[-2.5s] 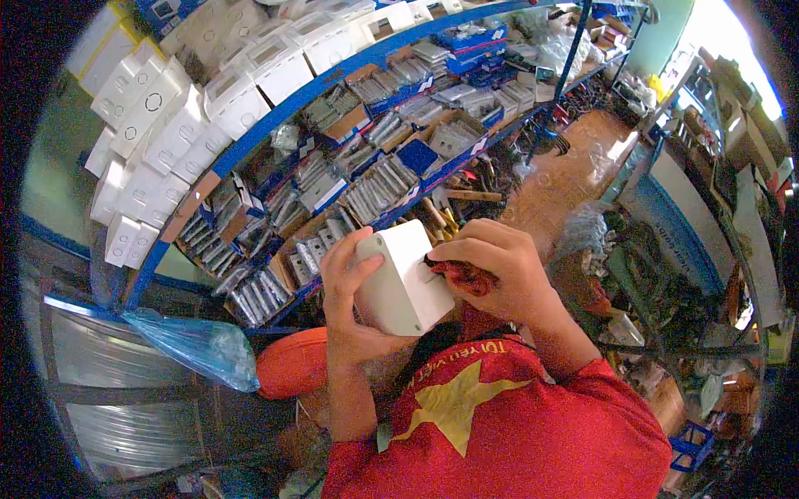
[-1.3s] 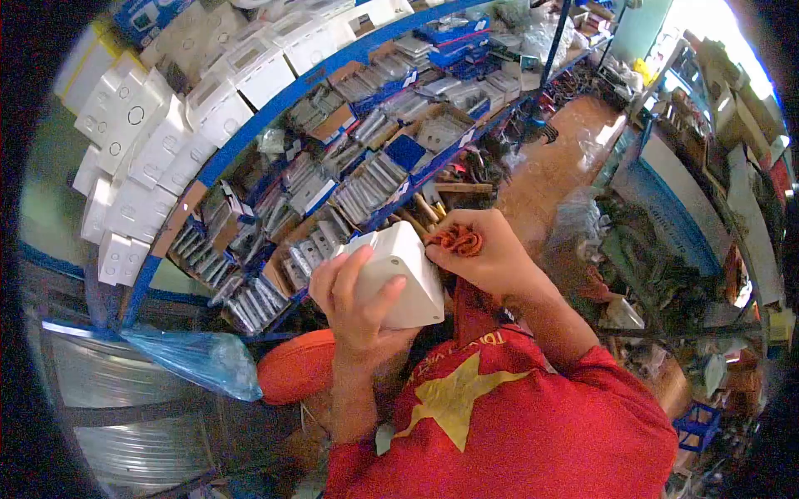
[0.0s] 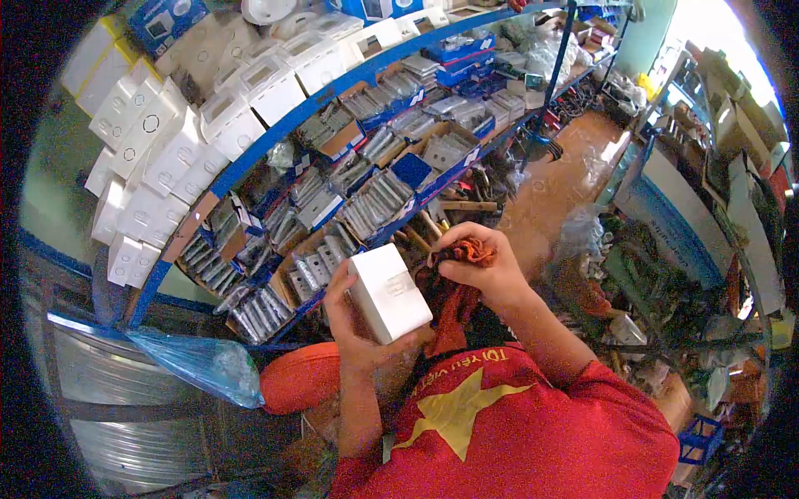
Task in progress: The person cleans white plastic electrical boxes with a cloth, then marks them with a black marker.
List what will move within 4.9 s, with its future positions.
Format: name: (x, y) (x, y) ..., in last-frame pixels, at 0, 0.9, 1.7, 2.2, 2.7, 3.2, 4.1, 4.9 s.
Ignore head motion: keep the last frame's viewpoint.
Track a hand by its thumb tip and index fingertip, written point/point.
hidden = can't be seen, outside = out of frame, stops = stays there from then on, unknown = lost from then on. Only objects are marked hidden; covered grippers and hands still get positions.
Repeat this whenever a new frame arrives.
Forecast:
white square plastic electrical box: (388, 293) (394, 323) (409, 299) (408, 298) (402, 302) (395, 300) (407, 305) (409, 299)
red-orange cleaning cloth: (464, 268) (421, 283) (481, 273) (457, 292) (447, 296) (442, 302) (457, 309) (462, 271)
left hand: (418, 332)/(352, 274) (423, 344)/(396, 294) (435, 337)/(384, 275) (432, 331)/(390, 276) (424, 334)/(386, 282) (423, 331)/(389, 282) (438, 333)/(400, 290) (434, 334)/(383, 276)
right hand: (439, 271)/(441, 247) (390, 296)/(390, 262) (452, 269)/(449, 250) (446, 302)/(436, 276) (438, 305)/(426, 278) (429, 309)/(418, 283) (443, 314)/(431, 295) (435, 272)/(436, 268)

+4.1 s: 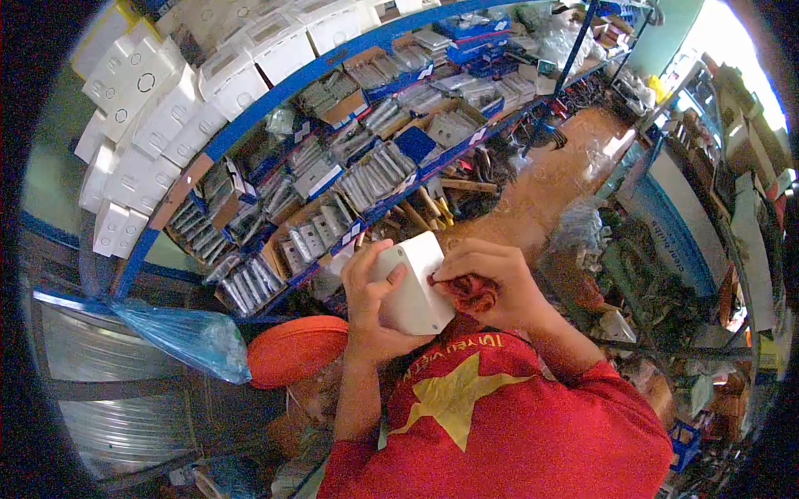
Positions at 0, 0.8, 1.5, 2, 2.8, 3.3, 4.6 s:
white square plastic electrical box: (413, 284) (416, 278) (391, 273) (379, 282) (405, 281) (423, 289) (390, 257)
red-orange cleaning cloth: (468, 292) (469, 251) (464, 267) (419, 274) (419, 272) (425, 253) (431, 176)
left hand: (443, 316)/(408, 268) (439, 317)/(390, 252) (400, 321)/(361, 243) (369, 294)/(378, 254) (398, 276)/(398, 255) (408, 287)/(404, 269) (334, 263)/(373, 231)
right hand: (452, 297)/(442, 276) (442, 251)/(442, 246) (491, 204)/(475, 201) (399, 285)/(404, 237) (428, 270)/(413, 227) (398, 246)/(414, 234) (410, 153)/(414, 152)

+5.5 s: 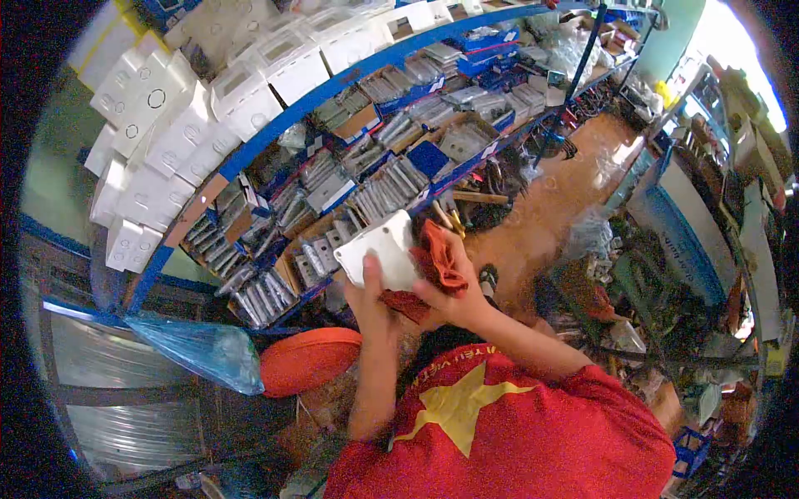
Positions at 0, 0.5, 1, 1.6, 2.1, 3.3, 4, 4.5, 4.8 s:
white square plastic electrical box: (380, 253) (407, 272) (401, 278) (396, 278) (396, 277) (394, 287) (389, 281) (385, 273) (382, 265)
red-orange cleaning cloth: (437, 259) (483, 210) (483, 271) (477, 285) (472, 288) (497, 251) (458, 289) (451, 273) (451, 254)
left hand: (368, 256)/(368, 243) (375, 270)/(382, 256) (360, 276)/(386, 250) (366, 282)/(369, 252) (381, 287)/(368, 253) (355, 297)/(369, 259) (362, 296)/(367, 250) (376, 292)/(353, 254) (374, 278)/(348, 251)
right hand: (414, 280)/(428, 232) (497, 179)/(494, 165) (452, 282)/(455, 246) (444, 299)/(444, 266) (441, 288)/(450, 267) (468, 247)/(474, 232) (434, 301)/(433, 260) (430, 286)/(434, 260) (419, 264)/(423, 249)

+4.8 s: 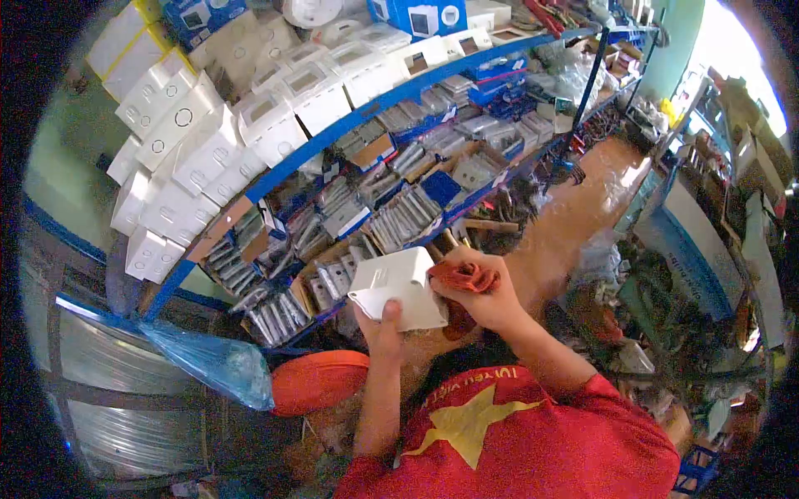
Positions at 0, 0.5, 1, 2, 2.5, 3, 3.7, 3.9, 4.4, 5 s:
red-orange cleaning cloth: (463, 279) (461, 281) (460, 293) (464, 283) (460, 305) (481, 277) (482, 315) (482, 313) (479, 329) (478, 332)
left hand: (391, 300)/(365, 275) (374, 300)/(395, 278) (385, 307)/(379, 284) (398, 307)/(375, 285) (397, 316)/(373, 287) (356, 306)/(376, 278) (367, 299)/(385, 270) (373, 304)/(383, 275) (390, 306)/(379, 281) (391, 315)/(374, 287)
right hand: (434, 288)/(438, 275) (430, 292)/(432, 271) (428, 296)/(439, 283) (435, 292)/(441, 274) (432, 304)/(438, 293) (461, 263)/(465, 253) (449, 320)/(454, 307) (446, 314)/(456, 303) (447, 323)/(454, 309) (445, 330)/(458, 323)

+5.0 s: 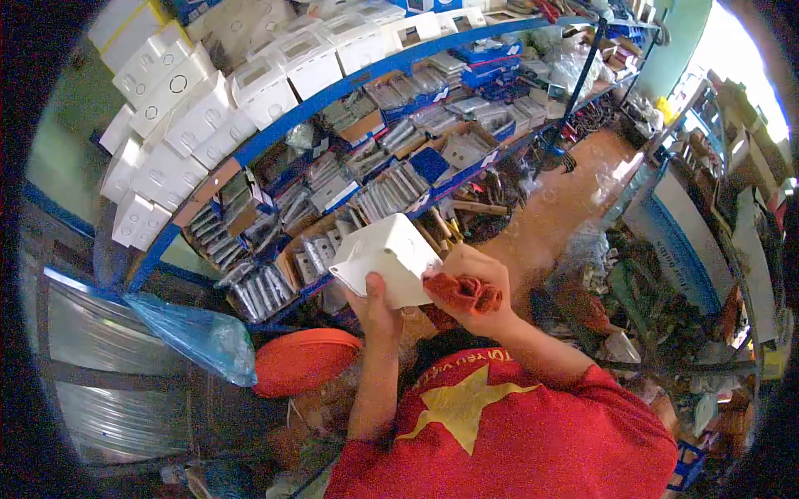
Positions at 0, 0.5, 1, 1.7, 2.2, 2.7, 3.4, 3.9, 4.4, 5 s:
white square plastic electrical box: (387, 261) (385, 267) (388, 268) (397, 275) (402, 274) (405, 274) (431, 235) (461, 175) (185, 156) (143, 135)
red-orange cleaning cloth: (462, 293) (460, 266) (471, 269) (458, 266) (465, 257) (478, 247) (475, 184) (479, 148) (426, 202) (428, 217)
left hand: (374, 276)/(357, 251) (350, 276)/(367, 252) (353, 274)/(372, 249) (383, 286)/(375, 256) (383, 279)/(378, 258) (370, 271)/(390, 250) (436, 258)/(398, 239) (487, 195)/(425, 155) (240, 152)/(118, 123) (141, 143)/(142, 104)
right hand: (428, 290)/(441, 284) (432, 266)/(441, 258) (442, 276)/(443, 258) (426, 274)/(439, 261) (438, 253)/(449, 243) (455, 242)/(457, 232) (458, 187)/(456, 185) (454, 158)/(438, 164) (404, 201)/(385, 189) (412, 205)/(413, 192)

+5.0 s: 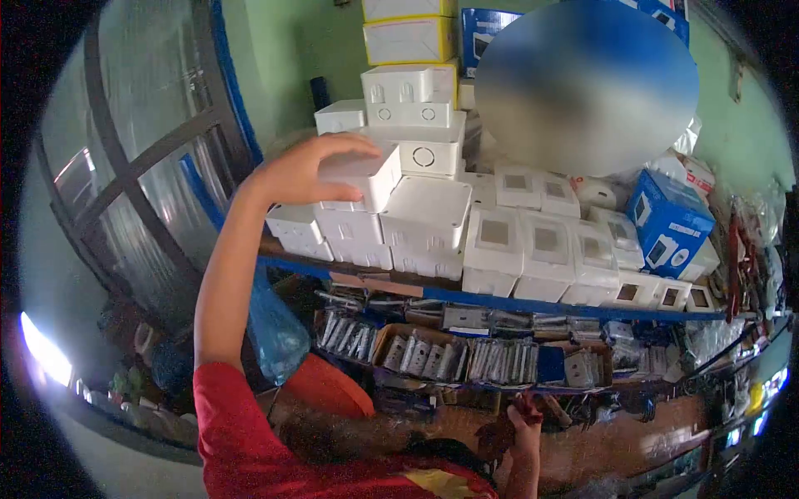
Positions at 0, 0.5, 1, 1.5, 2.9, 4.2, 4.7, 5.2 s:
red-orange cleaning cloth: (512, 424) (498, 427) (565, 457) (584, 449) (618, 484) (647, 438) (583, 466) (600, 447)
white rectangular plastic electrical box: hidden hidden hidden hidden (684, 259) (618, 423) (570, 415) (568, 414)
left hand: (354, 200)/(379, 156) (441, 376)/(443, 362) (522, 418)/(526, 402) (506, 436)/(515, 416) (697, 273)/(696, 217) (620, 417)/(611, 372) (567, 402)/(555, 364) (567, 399)/(557, 366)
right hand: (511, 409)/(521, 395) (494, 417)/(498, 410) (572, 444)/(575, 438) (596, 432)/(595, 426) (633, 470)/(635, 462) (643, 426)/(653, 420) (573, 451)/(586, 451) (591, 438)/(602, 435)

